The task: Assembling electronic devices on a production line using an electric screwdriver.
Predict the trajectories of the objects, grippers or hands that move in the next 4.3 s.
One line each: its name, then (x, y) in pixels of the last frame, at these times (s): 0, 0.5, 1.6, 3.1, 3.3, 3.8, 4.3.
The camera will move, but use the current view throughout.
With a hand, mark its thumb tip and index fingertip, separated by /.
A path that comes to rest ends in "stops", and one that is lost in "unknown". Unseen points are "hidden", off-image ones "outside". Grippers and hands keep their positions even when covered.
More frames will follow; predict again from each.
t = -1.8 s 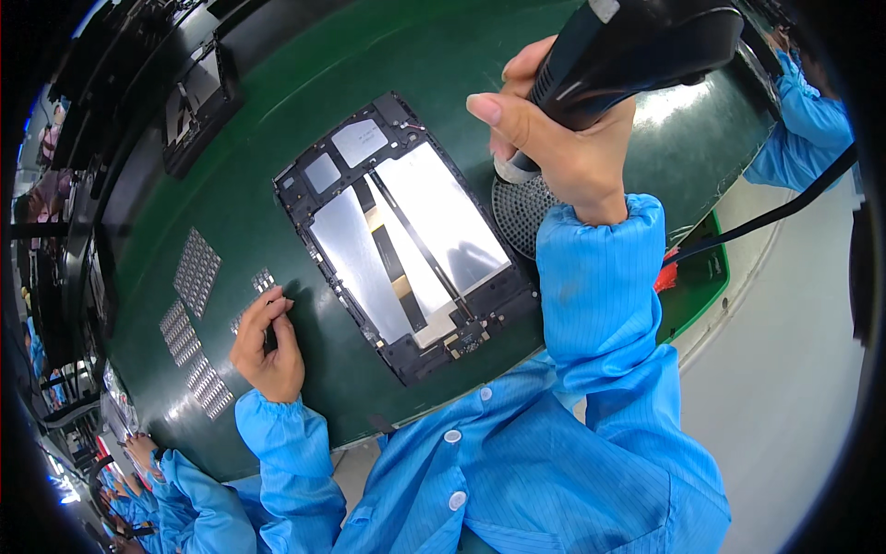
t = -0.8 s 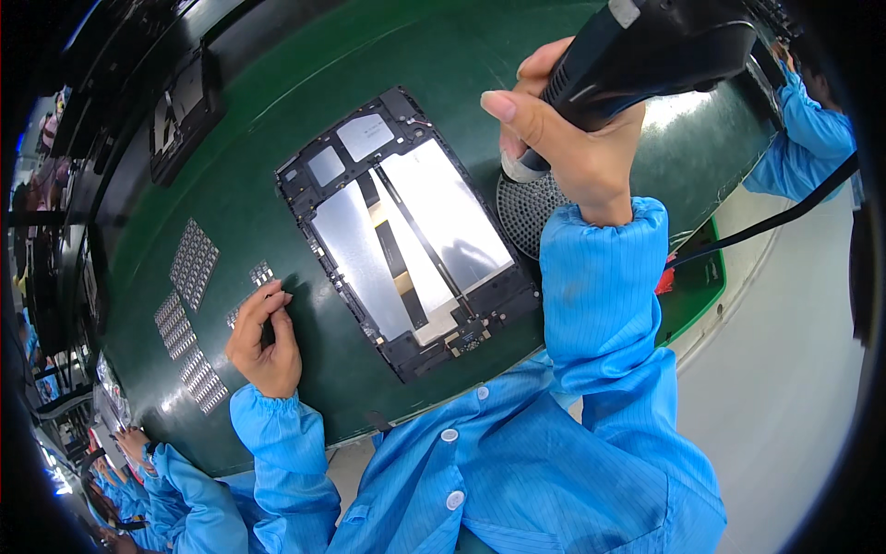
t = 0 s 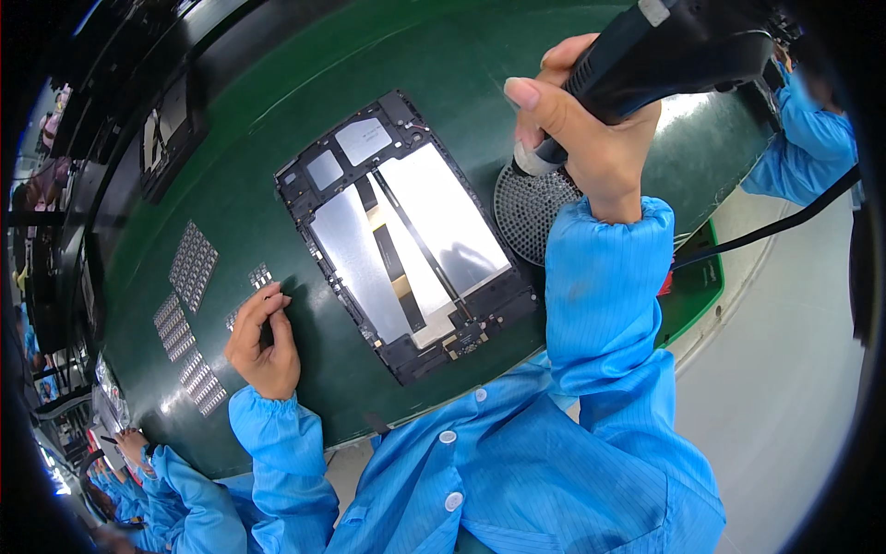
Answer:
black electric screwdriver: (653, 62) (641, 60) (182, 208) (188, 213) (200, 205) (214, 118) (216, 119)
open black tablet chassis: (404, 235) (404, 235) (404, 235) (404, 235) (404, 235) (404, 235) (381, 243)
left hand: (274, 309)/(279, 295) (274, 307)/(279, 295) (343, 283)/(328, 269) (340, 284)/(329, 272) (341, 284)/(329, 273) (357, 327)/(349, 308) (370, 335)/(363, 316)
right hand: (513, 90)/(539, 72) (507, 90)/(534, 67) (199, 297)/(196, 221) (204, 295)/(197, 212) (209, 291)/(203, 210) (199, 221)/(198, 171) (200, 213)/(202, 171)

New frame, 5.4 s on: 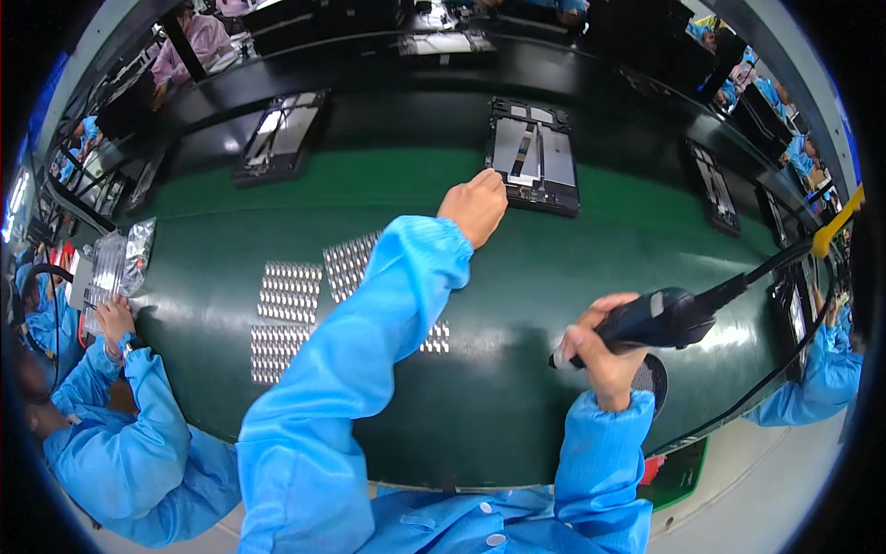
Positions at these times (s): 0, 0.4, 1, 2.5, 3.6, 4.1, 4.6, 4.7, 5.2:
black electric screwdriver: (644, 324) (637, 319) (627, 306) (739, 372) (730, 375) (723, 362) (724, 361) (735, 370) (663, 310)
open black tablet chassis: (533, 155) (396, 124) stops
open black tablet chassis: (281, 136) (281, 136) (270, 127) (555, 357) stops
left hand: (498, 206)/(497, 194) (341, 157)/(352, 150) (227, 162)/(233, 139) (534, 455)/(544, 429) (465, 417)/(462, 410) (489, 457)/(492, 445) (500, 367)/(498, 360) (511, 355)/(508, 348) (519, 340)/(510, 333)
right hand: (566, 331)/(600, 301) (572, 326)/(607, 287) (575, 328)/(585, 283) (751, 402)/(702, 346) (740, 407)/(695, 348) (744, 390)/(705, 330) (750, 394)/(709, 326) (764, 404)/(727, 325) (714, 346)/(598, 276)

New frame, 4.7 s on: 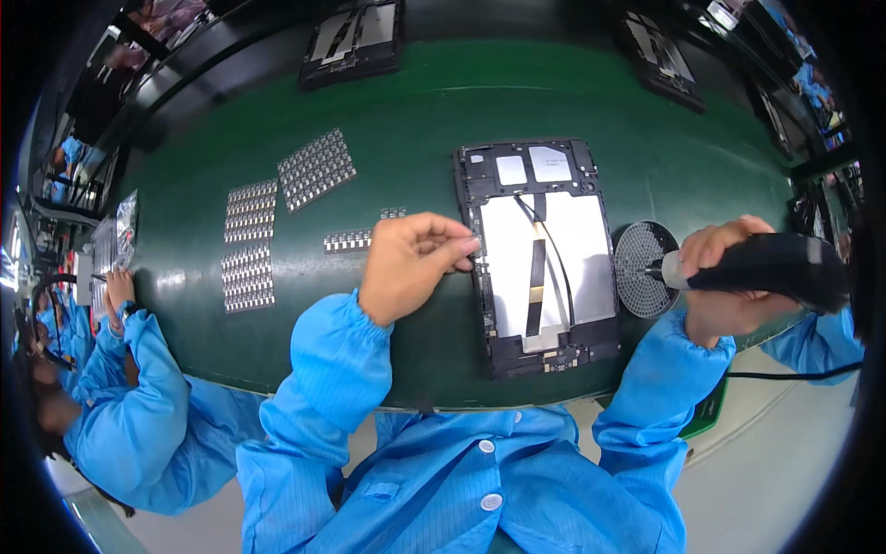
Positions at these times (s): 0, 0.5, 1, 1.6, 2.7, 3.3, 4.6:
black electric screwdriver: (759, 266) (627, 143) (628, 137) (577, 119) (776, 253) (757, 243) (558, 86)
narrow strip of small circuit boards: (357, 240) (357, 240) (357, 240) (357, 240) (386, 247) (383, 248) (345, 236)
left hand: (470, 245)/(469, 237) (483, 228)/(474, 222) (486, 226)/(477, 227) (486, 226)/(480, 227) (392, 245)/(382, 222) (420, 238)/(412, 237) (415, 208)/(410, 205)
right hand: (797, 321)/(742, 203) (717, 193)/(532, 116) (492, 180)/(535, 104) (451, 171)/(482, 122) (710, 243)/(742, 214) (683, 229)/(711, 209) (447, 144)/(472, 101)

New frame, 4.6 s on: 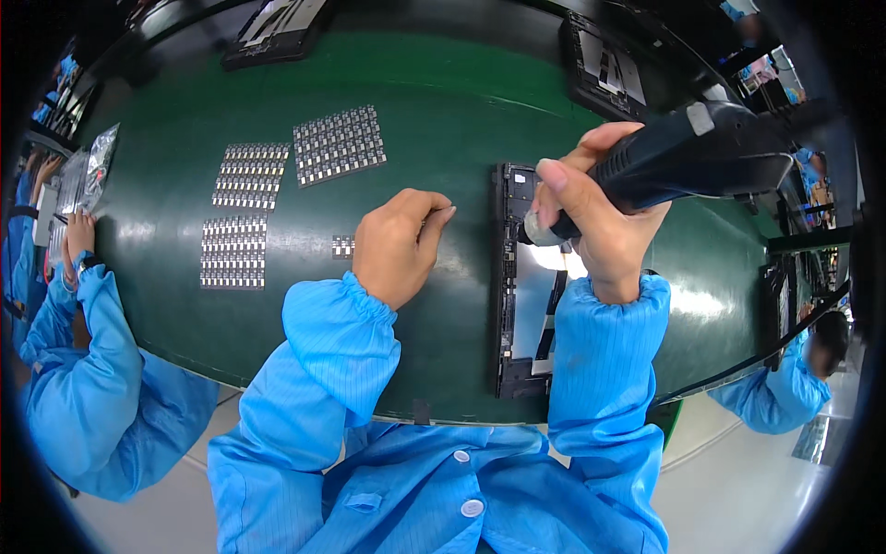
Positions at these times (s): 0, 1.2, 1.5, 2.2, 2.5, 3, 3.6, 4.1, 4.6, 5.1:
black electric screwdriver: (664, 159) (646, 144) (746, 249) (672, 295) (610, 275) (650, 260) (764, 323) (746, 317) (738, 306) (732, 297)
open black tablet chassis: (545, 280) (545, 280) (541, 258) (399, 11) (287, 19) stops
open black tablet chassis: (605, 66) (605, 66) (605, 66) (605, 66) (652, 72) (658, 74) (554, 266) (545, 266) (536, 262) (536, 262)
left hand: (447, 213)/(440, 207) (501, 357)/(519, 338) (520, 374)/(529, 339) (430, 66)/(439, 44) (507, 97)/(525, 52) (535, 71)/(554, 43) (477, 374)/(498, 333) (506, 380)/(530, 347) (495, 245)/(509, 234) (440, 228)/(446, 214)
right hand: (543, 170)/(577, 137) (519, 175)/(553, 138) (670, 217)/(712, 190) (609, 296)/(635, 267) (580, 302)/(606, 264) (639, 283)/(655, 270) (717, 296)/(736, 286) (693, 289)/(714, 280) (683, 280)/(708, 271) (681, 275)/(702, 265)

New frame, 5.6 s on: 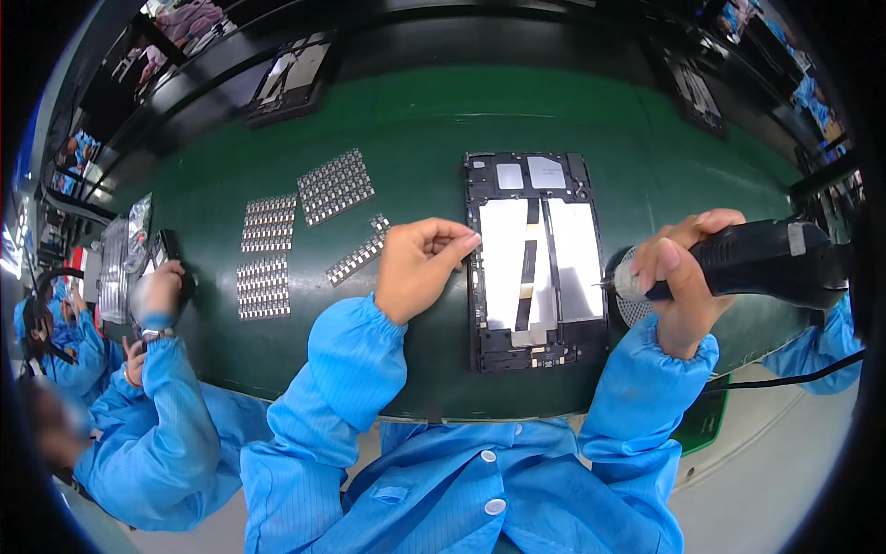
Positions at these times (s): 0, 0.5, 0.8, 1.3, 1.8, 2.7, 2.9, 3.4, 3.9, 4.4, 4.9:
black electric screwdriver: (748, 263) (653, 156) (582, 118) (562, 119) (562, 117) (548, 120) (554, 132) (578, 113) (766, 277) (752, 256) (745, 249)
narrow strip of small circuit boards: (359, 255) (359, 255) (359, 255) (359, 255) (359, 255) (359, 255) (370, 250) (396, 241) (383, 266) (377, 262) (364, 270)
left hand: (473, 240)/(471, 238) (482, 223)/(477, 222) (485, 225)/(478, 225) (484, 225)/(477, 226) (485, 225)/(476, 226) (480, 225)/(474, 226) (450, 228)/(449, 223) (405, 250)/(383, 225) (401, 267)/(391, 247) (400, 259)/(396, 254) (434, 267)/(436, 255)
right hand: (667, 243)/(704, 210) (518, 175)/(555, 128) (467, 160)/(493, 127) (459, 161)/(481, 128) (461, 158)/(483, 125) (442, 176)/(460, 140) (451, 180)/(474, 139) (456, 165)/(487, 105) (708, 258)/(736, 249) (682, 235)/(708, 222) (676, 230)/(699, 220)

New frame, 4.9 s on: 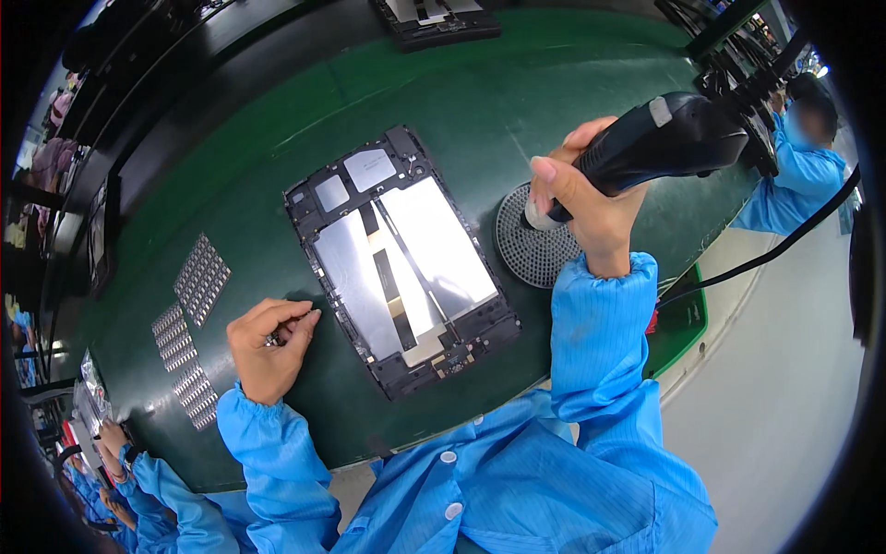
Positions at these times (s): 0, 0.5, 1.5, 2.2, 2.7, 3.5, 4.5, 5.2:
black electric screwdriver: (644, 148) (670, 165) (262, 126) (267, 129) (583, 131) (497, 210) (620, 151) (618, 163)
open black tablet chassis: (401, 260) (401, 260) (401, 260) (401, 260) (386, 254) (146, 152) stops
open black tablet chassis: (436, 17) (436, 17) (436, 17) (436, 17) (436, 17) (436, 17) (324, 112) (332, 109)
left hand: (310, 316)/(305, 305) (347, 324)/(345, 314) (296, 290)/(292, 283) (269, 295)/(268, 283) (448, 371)/(437, 337) (286, 132)/(293, 102) (279, 230)/(287, 202) (349, 291)/(331, 274)
right hand: (537, 164)/(566, 137) (582, 157)/(619, 119) (231, 216)/(233, 173) (232, 231)/(228, 192) (433, 173)/(478, 97) (419, 270)/(435, 240) (507, 189)/(534, 140) (495, 213)/(521, 159)

